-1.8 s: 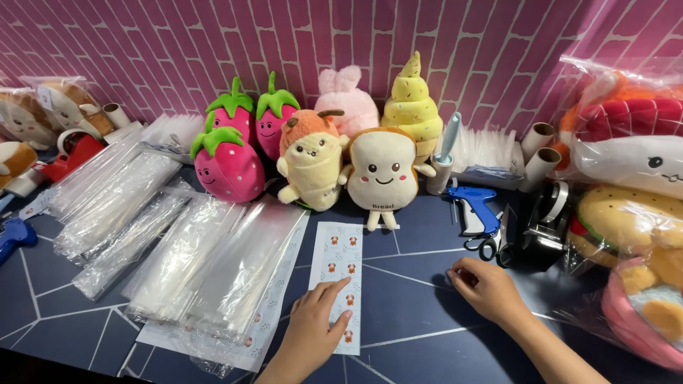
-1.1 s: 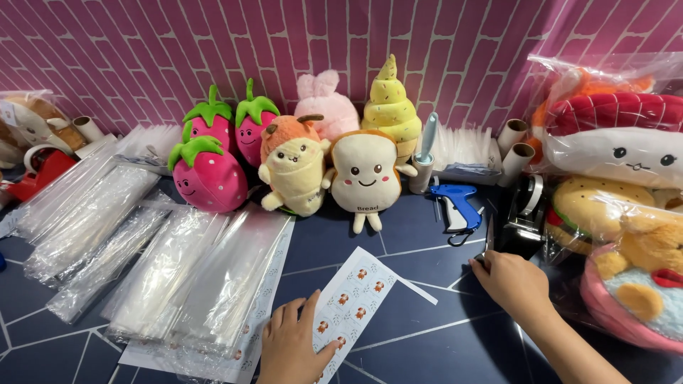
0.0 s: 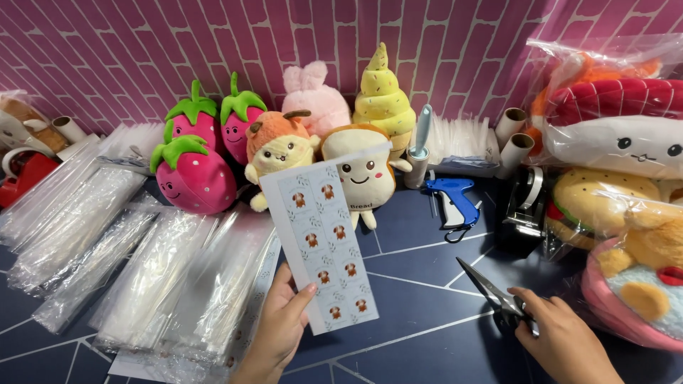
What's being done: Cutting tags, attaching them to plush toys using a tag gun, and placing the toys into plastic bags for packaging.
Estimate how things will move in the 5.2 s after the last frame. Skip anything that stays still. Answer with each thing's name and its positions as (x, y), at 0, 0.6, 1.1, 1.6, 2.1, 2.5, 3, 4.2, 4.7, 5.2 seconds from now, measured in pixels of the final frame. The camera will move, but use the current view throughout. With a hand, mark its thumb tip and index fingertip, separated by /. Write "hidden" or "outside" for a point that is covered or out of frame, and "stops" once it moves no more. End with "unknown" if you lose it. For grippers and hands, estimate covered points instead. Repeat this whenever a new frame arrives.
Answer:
printed tag sheet strip: (320, 247) (338, 226) (346, 233) (348, 234) (349, 234) (349, 233) (349, 234) (349, 233) (349, 233) (360, 239)
black-handled scissors: (495, 297) (420, 323) stops
left hand: (313, 283)/(312, 256) (347, 270)/(336, 235) (354, 276)/(344, 244) (355, 276)/(347, 244) (355, 276)/(347, 244) (355, 276)/(347, 244) (355, 276)/(348, 245) (355, 275)/(347, 244) (355, 275)/(348, 244) (363, 280)/(358, 252)
right hand: (520, 331)/(512, 291) (434, 362)/(415, 323) (431, 363)/(411, 327) (430, 364)/(412, 328) (432, 365)/(412, 329) (424, 362)/(412, 331) (419, 362)/(413, 336) (417, 360)/(415, 343) (419, 358)/(416, 343) (421, 357)/(419, 341)

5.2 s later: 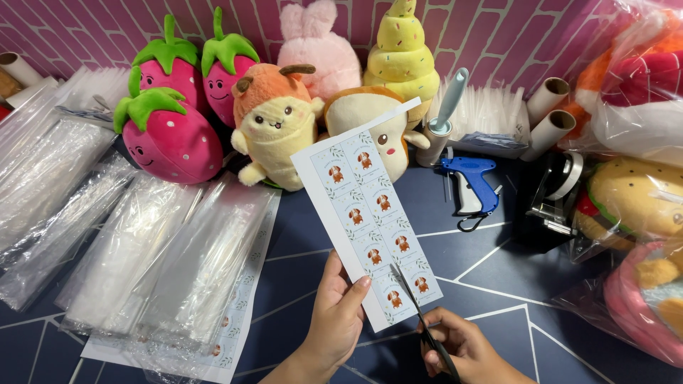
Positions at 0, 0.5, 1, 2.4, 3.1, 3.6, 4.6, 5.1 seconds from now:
printed tag sheet strip: (367, 227) (367, 227) (369, 225) (429, 245) (432, 249) (431, 250) (427, 247) (432, 251)
black-handled scissors: (422, 322) (422, 320) (423, 321) (469, 331) (462, 331) (461, 330) (458, 330) (454, 329)
left hand: (369, 276)/(363, 240) (368, 276)/(362, 239) (373, 281)/(365, 236) (381, 286)/(379, 236) (381, 287)/(383, 237) (380, 288)/(383, 236) (380, 285)/(379, 234) (382, 289)/(384, 238)
right hand: (424, 354)/(422, 335) (421, 351)/(421, 334) (421, 351)/(422, 332) (490, 371)/(484, 331) (484, 371)/(482, 334) (480, 370)/(485, 334) (469, 362)/(492, 333) (468, 364)/(486, 332)

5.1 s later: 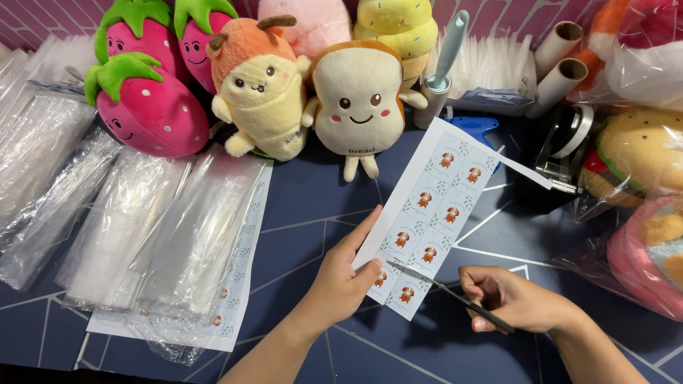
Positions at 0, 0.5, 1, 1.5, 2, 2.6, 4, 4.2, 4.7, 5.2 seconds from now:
printed tag sheet strip: (430, 219) (434, 224) (433, 224) (434, 206) (306, 236) (282, 240) (255, 221) stops
black-handled scissors: (454, 295) (452, 295) (451, 295) (461, 286) (486, 258) (477, 248) (497, 245) stops
small paper tag with dog picture: hidden hidden hidden hidden (397, 275) (397, 275) (398, 275) (399, 272) (404, 260) (383, 235)
blue tag gun: (477, 128) (477, 128) (477, 128) (477, 128) (477, 128) (477, 128) (486, 145) (481, 141) hidden (488, 250)
left hand: (379, 259)/(379, 207) (379, 262)/(384, 210) (378, 262)/(383, 210) (384, 262)/(380, 209) (277, 275)/(279, 239) (310, 306)/(290, 264) (402, 280)/(368, 265) (410, 293)/(380, 263) (399, 266)/(409, 247) (370, 222)/(407, 224)
right hand: (467, 329)/(485, 297) (465, 329)/(484, 298) (461, 326)/(484, 298) (489, 312)/(498, 296) (508, 281)/(517, 272) (494, 272)/(499, 259) (448, 163)/(480, 131) (455, 160)/(481, 130) (509, 199)/(621, 141) (435, 271)/(423, 270)

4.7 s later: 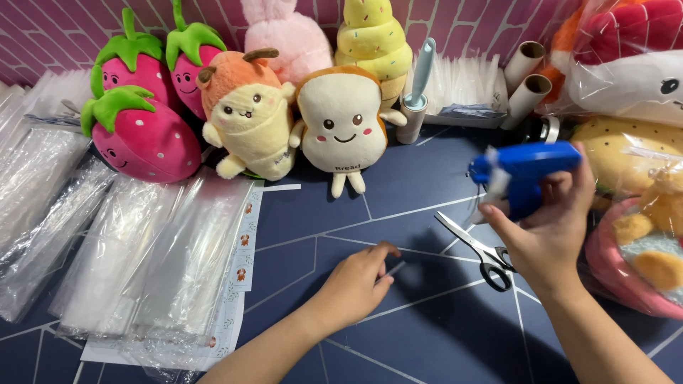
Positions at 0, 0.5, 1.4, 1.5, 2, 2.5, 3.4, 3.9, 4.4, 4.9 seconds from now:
small paper tag with dog picture: (393, 271) (372, 248) (385, 252) (387, 248) (384, 251) (383, 252) (382, 262) (387, 256) (388, 257) (395, 266)
blue tag gun: (523, 173) (445, 258) (431, 260) (433, 261) (435, 266) (436, 268) (435, 271) (437, 270) (435, 270) (439, 274)
left hand: (388, 278)/(397, 258) (358, 235)/(394, 236) (375, 247)/(398, 231) (377, 249)/(396, 230) (385, 266)/(392, 230) (368, 252)/(398, 241) (373, 258)/(400, 240) (385, 265)/(398, 234) (387, 265)/(400, 239) (388, 285)/(398, 238)
right hand: (485, 207)/(578, 149) (421, 280)/(411, 280) (418, 280)/(400, 253) (419, 281)/(406, 277) (417, 286)/(403, 296) (417, 289)/(400, 293) (417, 294)/(401, 291) (418, 295)/(404, 291) (416, 295)/(400, 301) (420, 295)/(411, 285)

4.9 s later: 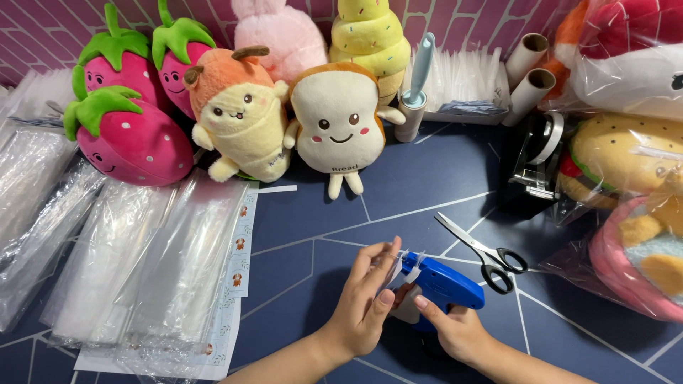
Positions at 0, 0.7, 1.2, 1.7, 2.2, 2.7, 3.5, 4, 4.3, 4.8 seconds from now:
small paper tag with dog picture: (394, 270) (399, 275) (414, 265) (428, 247) (430, 240) (431, 235) (428, 261) (417, 298) (418, 303) (413, 308)
blue tag gun: (440, 285) (438, 289) (454, 281) (470, 267) (470, 260) (472, 258) (472, 287) (473, 313) (474, 321) (467, 324)
bread slice plush toy: (338, 119) (338, 119) (338, 119) (338, 119) (339, 116) (353, 142) (370, 273) (364, 268) stops
left hand: (387, 292)/(397, 240) (398, 276)/(398, 262) (403, 281)/(412, 247) (356, 211)/(337, 179) (383, 157)/(311, 123) (385, 189)/(309, 143) (396, 319)/(383, 283) (389, 303)/(379, 284) (390, 305)/(381, 287) (379, 300)/(375, 300)
right hand: (420, 297)/(411, 287) (412, 301)/(395, 303) (430, 293)/(428, 270) (446, 273)/(429, 264) (446, 264)/(430, 262) (449, 260)/(434, 255) (432, 291)/(421, 266) (441, 331)/(439, 300) (439, 334)/(434, 308) (431, 335)/(425, 314)

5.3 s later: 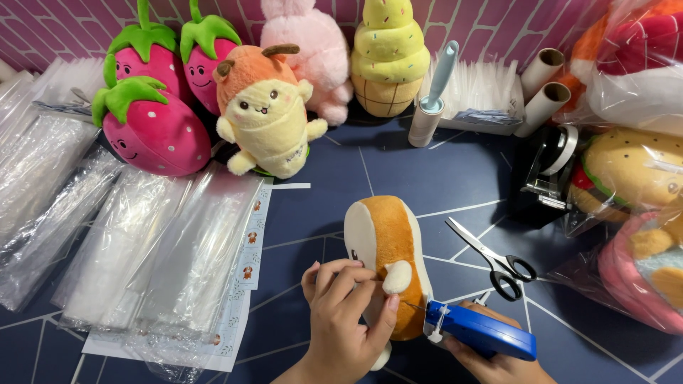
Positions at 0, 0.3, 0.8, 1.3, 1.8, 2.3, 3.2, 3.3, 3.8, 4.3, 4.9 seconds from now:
small paper tag with dog picture: (426, 311) (426, 309) (430, 309) (432, 302) (429, 308) (427, 306) (422, 309) (424, 311) (432, 320) (453, 325) (443, 306)
blue tag gun: (480, 330) (483, 327) (485, 326) (488, 321) (486, 325) (483, 325) (479, 327) (482, 331) (486, 327) (498, 314) (482, 292)
bread slice plush toy: (386, 263) (387, 262) (392, 259) (391, 258) (392, 261) (394, 263) (399, 261) (399, 263) (399, 265) (399, 288) (379, 290)
left hand: (393, 295)/(382, 295) (390, 294)/(385, 295) (378, 296)/(382, 300) (402, 300)/(405, 303) (407, 308)/(402, 312) (415, 312)/(411, 312) (415, 320)/(401, 346) (419, 321)/(399, 348) (427, 326)/(397, 348) (356, 248)/(340, 219) (348, 254)/(347, 228)
right hand: (443, 339)/(435, 321) (447, 338)/(443, 314) (450, 338)/(448, 309) (454, 331)/(453, 304) (452, 335)/(444, 322) (450, 334)/(446, 312) (443, 330)/(434, 315) (447, 335)/(437, 316) (453, 330)/(447, 311) (474, 326)/(468, 315) (468, 307)/(459, 292)

